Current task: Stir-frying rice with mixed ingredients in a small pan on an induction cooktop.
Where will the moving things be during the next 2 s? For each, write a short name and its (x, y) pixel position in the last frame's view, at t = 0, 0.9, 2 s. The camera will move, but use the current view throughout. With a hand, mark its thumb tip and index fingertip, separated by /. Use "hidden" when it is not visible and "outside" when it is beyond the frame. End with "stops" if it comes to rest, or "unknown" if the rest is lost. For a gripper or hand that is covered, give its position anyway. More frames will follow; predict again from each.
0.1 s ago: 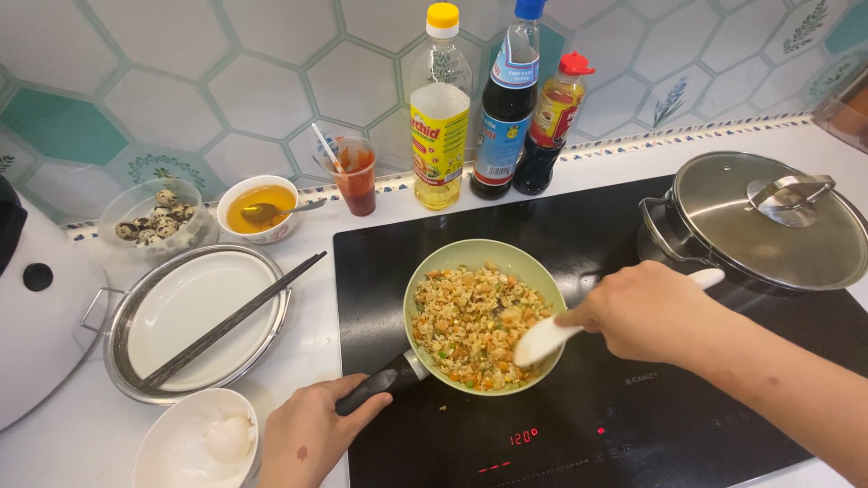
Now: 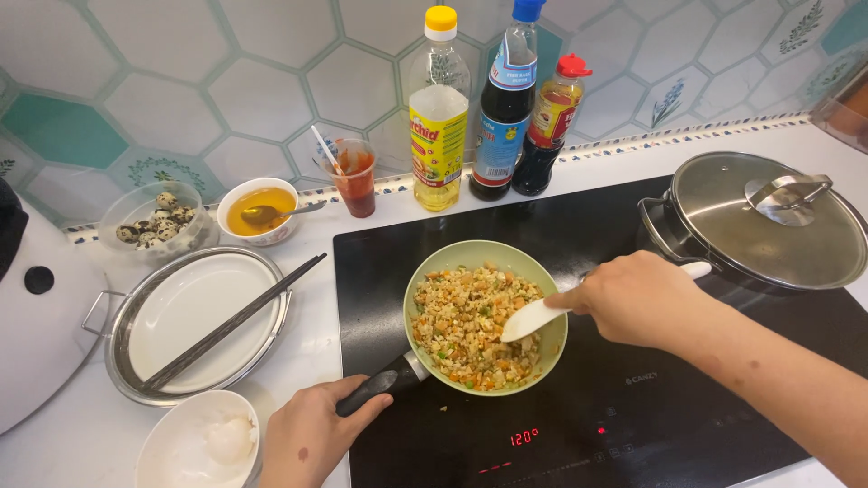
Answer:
white plastic rice paddle: (541, 316) (520, 346) (502, 306)
right hand: (596, 313)/(545, 307) (579, 337)/(532, 322) (566, 317)/(512, 293)

